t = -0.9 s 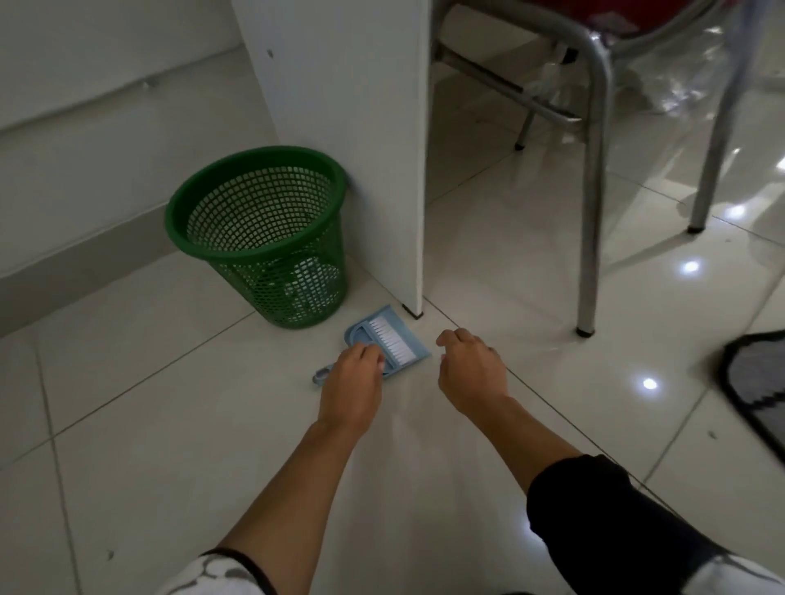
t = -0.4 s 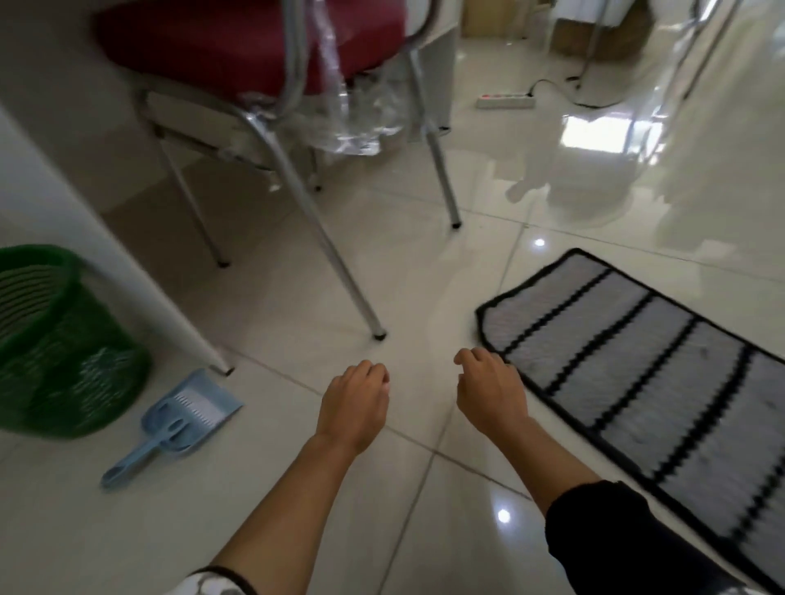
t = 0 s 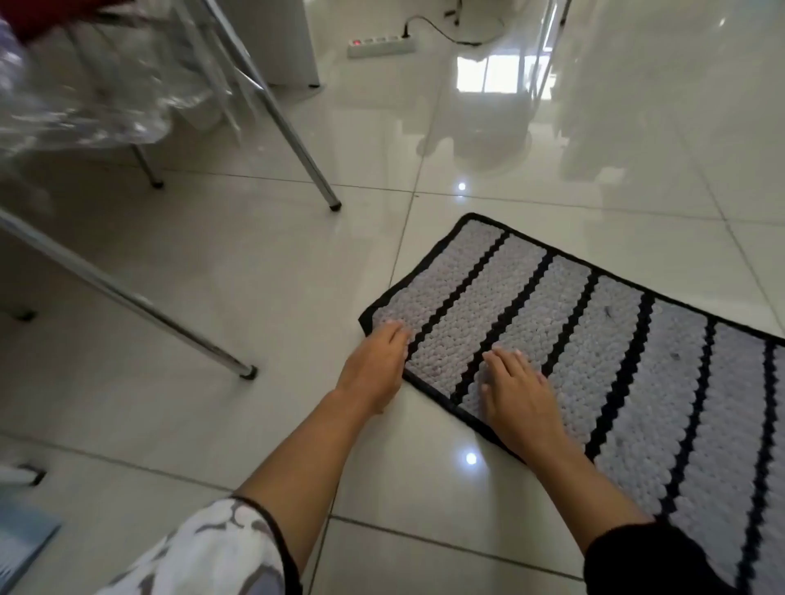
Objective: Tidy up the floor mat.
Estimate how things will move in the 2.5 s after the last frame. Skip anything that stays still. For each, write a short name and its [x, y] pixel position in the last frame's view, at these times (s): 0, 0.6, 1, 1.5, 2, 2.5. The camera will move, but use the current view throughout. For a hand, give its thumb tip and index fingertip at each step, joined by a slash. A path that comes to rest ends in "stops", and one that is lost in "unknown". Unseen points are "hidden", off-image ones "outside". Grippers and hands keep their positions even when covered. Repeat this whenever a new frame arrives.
gray floor mat with black stripes: [595, 377] [584, 368] [583, 369] [591, 386] [614, 452] [616, 470]
left hand: [403, 345]/[406, 330] [420, 339]/[386, 293] [423, 338]/[389, 293] [416, 381]/[378, 335] [421, 476]/[366, 423] [430, 506]/[390, 441]
right hand: [486, 381]/[489, 352] [491, 389]/[494, 356] [490, 386]/[491, 352] [508, 412]/[516, 368] [530, 490]/[554, 441] [581, 517]/[616, 470]

